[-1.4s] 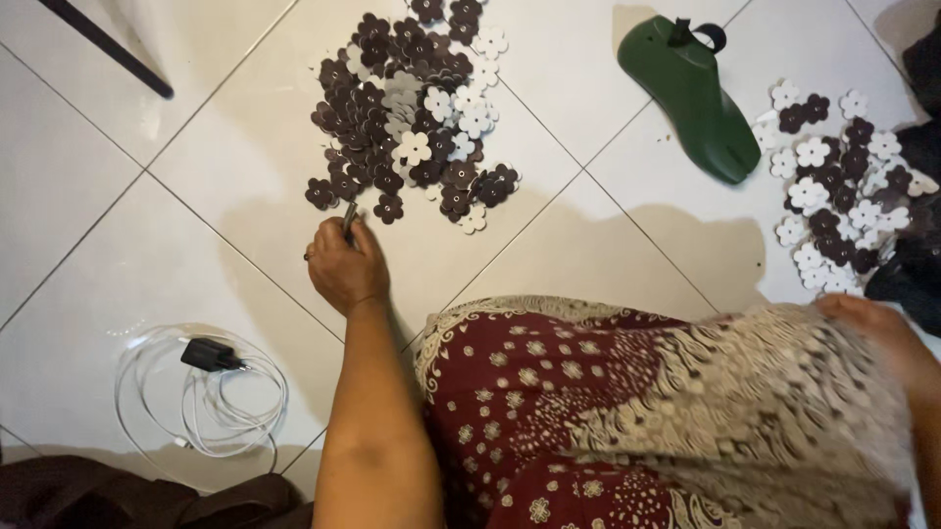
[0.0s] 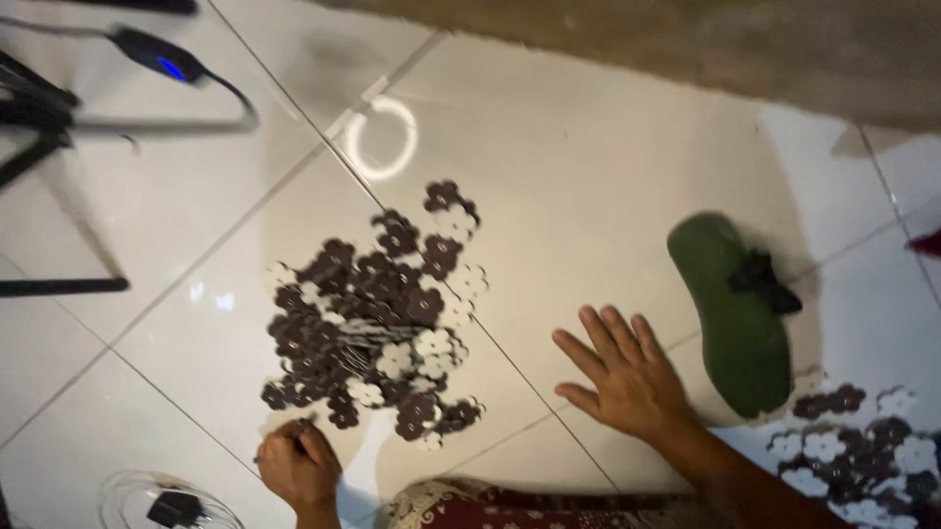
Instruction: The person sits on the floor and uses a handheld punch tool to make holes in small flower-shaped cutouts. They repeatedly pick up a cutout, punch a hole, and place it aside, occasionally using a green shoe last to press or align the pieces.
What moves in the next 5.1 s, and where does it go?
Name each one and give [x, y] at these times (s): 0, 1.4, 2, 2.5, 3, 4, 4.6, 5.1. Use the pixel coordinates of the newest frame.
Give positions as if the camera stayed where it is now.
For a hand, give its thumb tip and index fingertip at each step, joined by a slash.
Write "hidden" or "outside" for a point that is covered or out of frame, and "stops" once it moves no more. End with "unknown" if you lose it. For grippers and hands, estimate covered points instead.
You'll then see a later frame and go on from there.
metal hole punch: [304, 428] [306, 401] [292, 390] [367, 427] [402, 411] [514, 332] [528, 333] [532, 333]
left hand: [304, 421]/[300, 424] [307, 395]/[302, 398] [296, 387]/[289, 395] [376, 436]/[398, 427] [406, 402]/[404, 376] [545, 333]/[520, 299] [552, 340]/[534, 315] [557, 342]/[537, 317]
right hand: [560, 391]/[559, 333] [615, 442]/[592, 399] [600, 432]/[575, 390] [588, 442]/[591, 382] [475, 453]/[473, 421] [726, 357]/[771, 321] [702, 328]/[792, 293] [704, 326]/[794, 293]

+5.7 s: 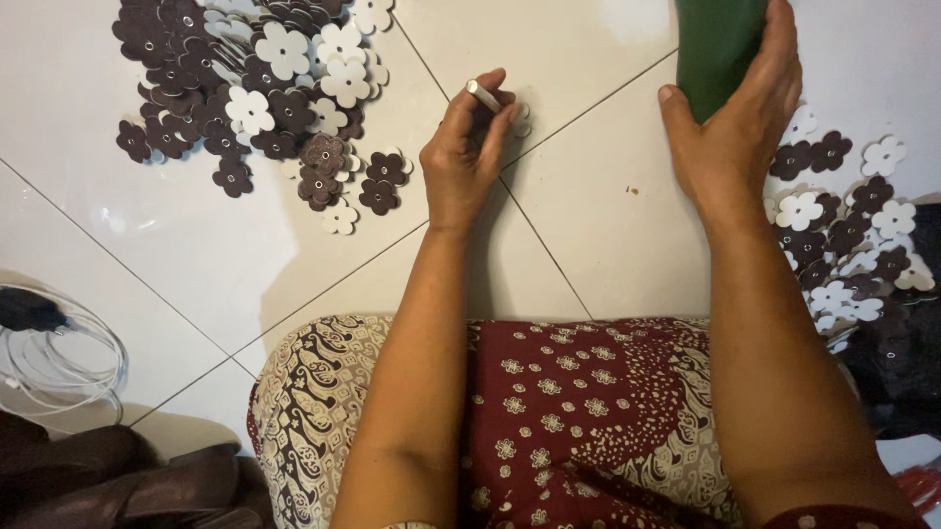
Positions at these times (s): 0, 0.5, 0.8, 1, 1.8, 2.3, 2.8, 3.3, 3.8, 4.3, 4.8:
metal hole punch: [488, 100] [492, 100] [518, 111] [531, 116] [547, 91] [539, 81] [475, 61] [529, 86] [380, 118] [437, 60] [424, 57]
green shoe last: [719, 38] [719, 38] [719, 38] [712, 22] [636, 171] [622, 141] [645, 82] [730, 40] [695, 46] [677, 40] [647, 40]
white flower cutout: hidden hidden hidden hidden hidden hidden hidden hidden [400, 154] [495, 92] [510, 89]
left hand: [512, 111]/[495, 71] [513, 113]/[499, 74] [521, 122]/[522, 92] [529, 121]/[528, 95] [541, 105]/[536, 82] [535, 106]/[534, 81] [482, 101]/[476, 83] [533, 124]/[526, 122] [420, 168]/[376, 147] [495, 88]/[456, 93] [454, 57]/[452, 35]
right hand: [670, 103]/[780, 5] [675, 106]/[779, 5] [666, 98]/[794, 2] [666, 111]/outside [632, 262]/[725, 172] [616, 235]/[695, 122] [646, 149]/[647, 109] [731, 119]/[761, 42] [669, 115]/[686, 68] [644, 118]/[661, 87] [621, 125]/[639, 89]

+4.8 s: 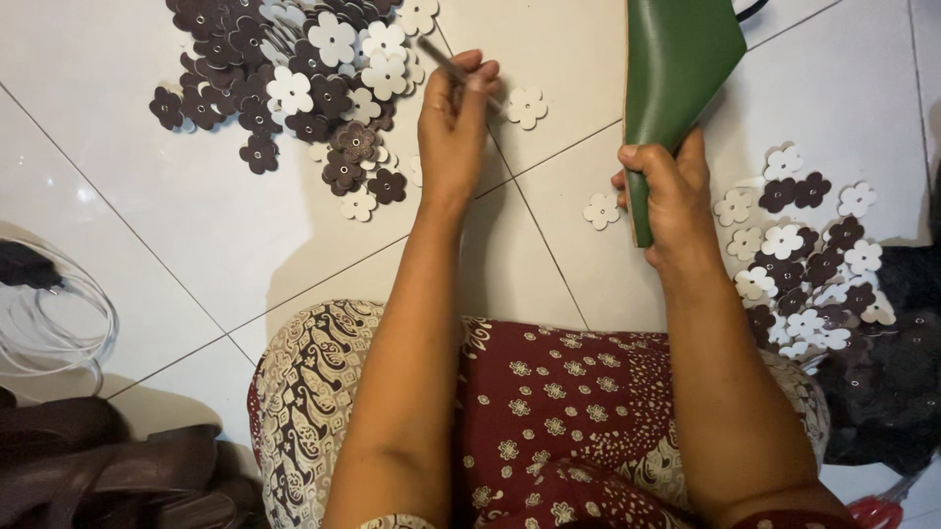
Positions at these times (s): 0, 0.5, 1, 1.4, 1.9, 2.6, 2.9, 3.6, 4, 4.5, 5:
metal hole punch: [453, 69] [483, 74] [487, 75] [514, 88] [543, 87] [470, 74] [441, 69] [403, 131] [421, 137] [462, 55] [482, 78]
green shoe last: [673, 73] [671, 80] [668, 84] [665, 84] [734, 122] [583, 110] [728, 59] [767, 50] [741, 62] [725, 69] [713, 79]
white flower cutout: [416, 169] [416, 169] [416, 169] [416, 169] [416, 169] [416, 169] [416, 169] [435, 165] [463, 173] [536, 104] [536, 104]
left hand: [481, 72]/[480, 52] [514, 90]/[500, 60] [514, 89]/[503, 63] [524, 103]/[524, 75] [542, 106]/[539, 79] [527, 110]/[530, 75] [456, 100]/[463, 81] [433, 160]/[406, 141] [452, 161]/[432, 156] [483, 69]/[481, 53] [513, 86]/[494, 66]
right hand: [630, 151]/[647, 122] [626, 151]/[645, 121] [622, 152]/[642, 120] [617, 153]/[645, 106] [611, 240]/[663, 151] [587, 229]/[651, 124] [654, 179]/[700, 102] [681, 157]/[740, 86] [664, 155]/[705, 86] [655, 157]/[690, 94] [647, 160]/[677, 107]

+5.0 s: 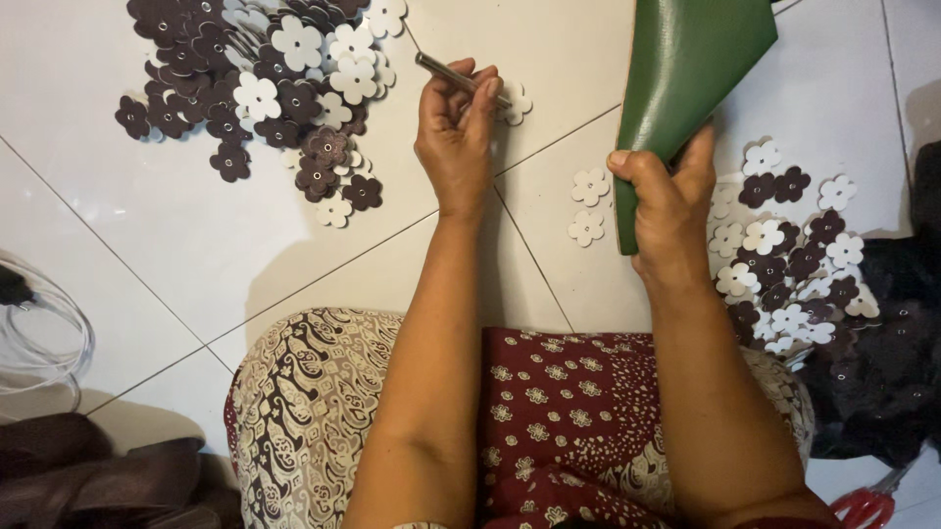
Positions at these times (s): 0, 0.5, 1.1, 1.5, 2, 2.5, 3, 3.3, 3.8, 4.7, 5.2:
metal hole punch: [459, 78] [472, 81] [473, 78] [507, 81] [536, 80] [485, 86] [436, 92] [455, 83] [474, 82] [501, 85] [366, 108]
green shoe last: [688, 73] [681, 77] [679, 79] [669, 85] [632, 111] [570, 106] [707, 70] [645, 87] [572, 135] [614, 96] [714, 49]
white flower cutout: [515, 103] [515, 103] [515, 103] hidden hidden hidden [486, 119] [502, 107] [506, 104] [513, 99] [625, 206]
left hand: [490, 85]/[471, 65] [501, 86]/[484, 69] [504, 85]/[490, 71] [522, 96]/[509, 68] [531, 104]/[524, 80] [528, 100]/[520, 66] [449, 82]/[460, 62] [478, 78]/[479, 60] [500, 84]/[486, 60] [528, 114]/[503, 98] [401, 126]/[374, 109]
right hand: [625, 157]/[654, 103] [619, 158]/[647, 108] [618, 158]/[644, 108] [608, 178]/[671, 92] [583, 246]/[647, 161] [577, 237]/[647, 134] [652, 182]/[679, 114] [607, 193]/[645, 112] [583, 234]/[622, 117] [601, 208]/[673, 96] [649, 165]/[691, 85]

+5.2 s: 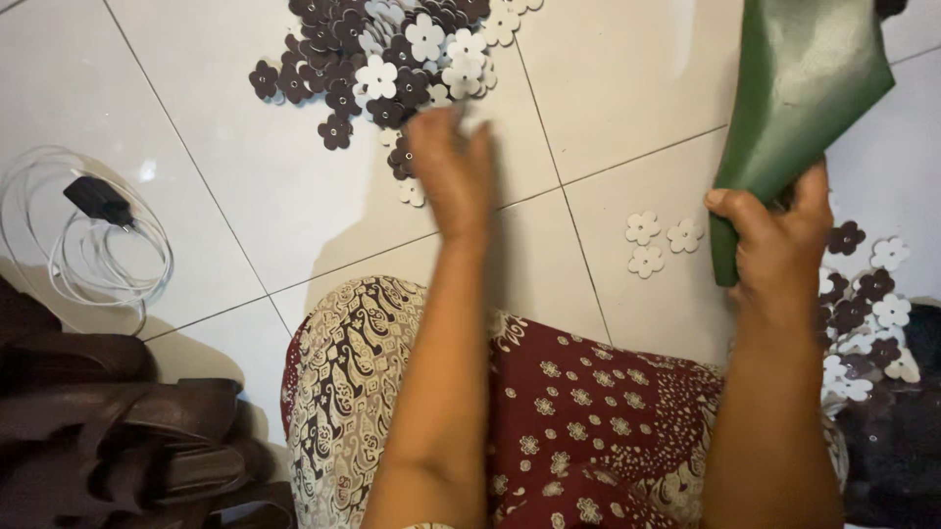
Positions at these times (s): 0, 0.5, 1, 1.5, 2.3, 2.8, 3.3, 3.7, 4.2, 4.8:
metal hole punch: [460, 112] [406, 133] [497, 128] [522, 94] [547, 111] [550, 110] [555, 110] [575, 111] [614, 115] [616, 115]
green shoe last: [797, 106] [772, 125] [738, 146] [731, 147] [727, 147] [724, 149] [722, 150] [720, 146] [844, 143] [749, 137]
white flower cutout: hidden hidden [515, 112] [592, 136] stops
left hand: [487, 133]/[467, 114] [435, 149]/[414, 134] [515, 123]/[503, 104] [527, 110]/[528, 80] [569, 115]/[543, 85] [571, 117]/[549, 87] [576, 121]/[557, 91] [591, 130]/[580, 99] [607, 139]/[610, 108] [607, 135]/[610, 105]
right hand: [717, 202]/[768, 135] [723, 195]/[737, 158] [756, 178]/[692, 161] [738, 180]/[683, 166] [720, 183]/[677, 170] [717, 184]/[675, 171] [715, 184]/[677, 170] [705, 188]/[678, 177] [702, 252]/[798, 178] [647, 250]/[751, 172]

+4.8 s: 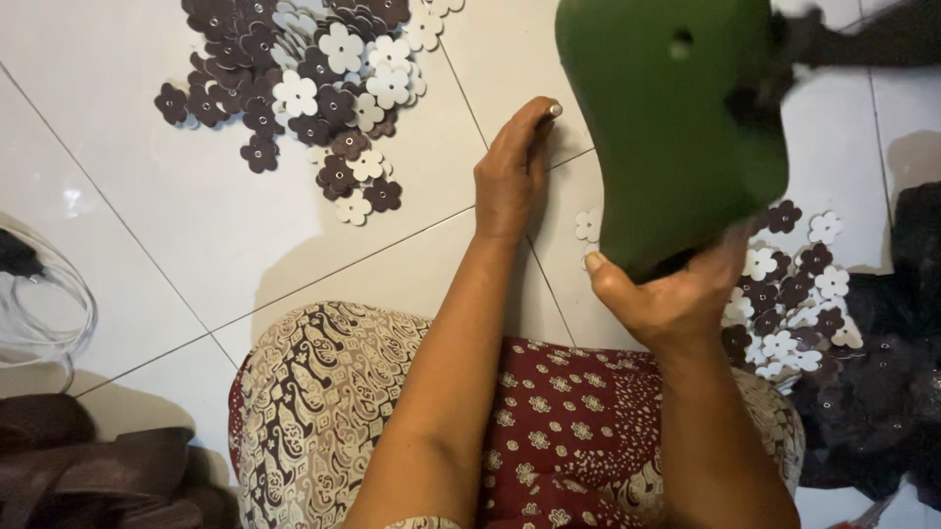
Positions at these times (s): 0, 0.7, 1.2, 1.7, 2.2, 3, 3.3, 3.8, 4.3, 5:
metal hole punch: [553, 112] [472, 110] [617, 218] [353, 140] [328, 120] [338, 122] [343, 125] [473, 116] [454, 108] [490, 111]
green shoe last: [676, 129] [653, 128] [707, 106] [677, 118] [678, 106] [676, 107] [676, 107] [672, 98] [672, 102] [669, 114]
white flower cutout: [588, 225] [588, 225] [597, 268] stops
white flower cutout: hidden hidden hidden hidden hidden hidden [353, 140] [509, 150] [532, 136] [532, 136]
left hand: [547, 132]/[545, 102] [485, 117]/[480, 105] [606, 225]/[608, 203] [384, 174]/[351, 158] [369, 168]/[328, 143] [367, 153]/[335, 142] [361, 153]/[333, 137] [484, 139]/[478, 137] [476, 89]/[462, 75] [505, 111]/[495, 89]
right hand: [591, 249]/[682, 165] [680, 154]/[614, 147] [730, 140]/[666, 133] [702, 130]/[638, 126] [699, 132]/[635, 127] [695, 133]/[634, 125] [693, 133]/[631, 128] [686, 132]/[626, 130] stops

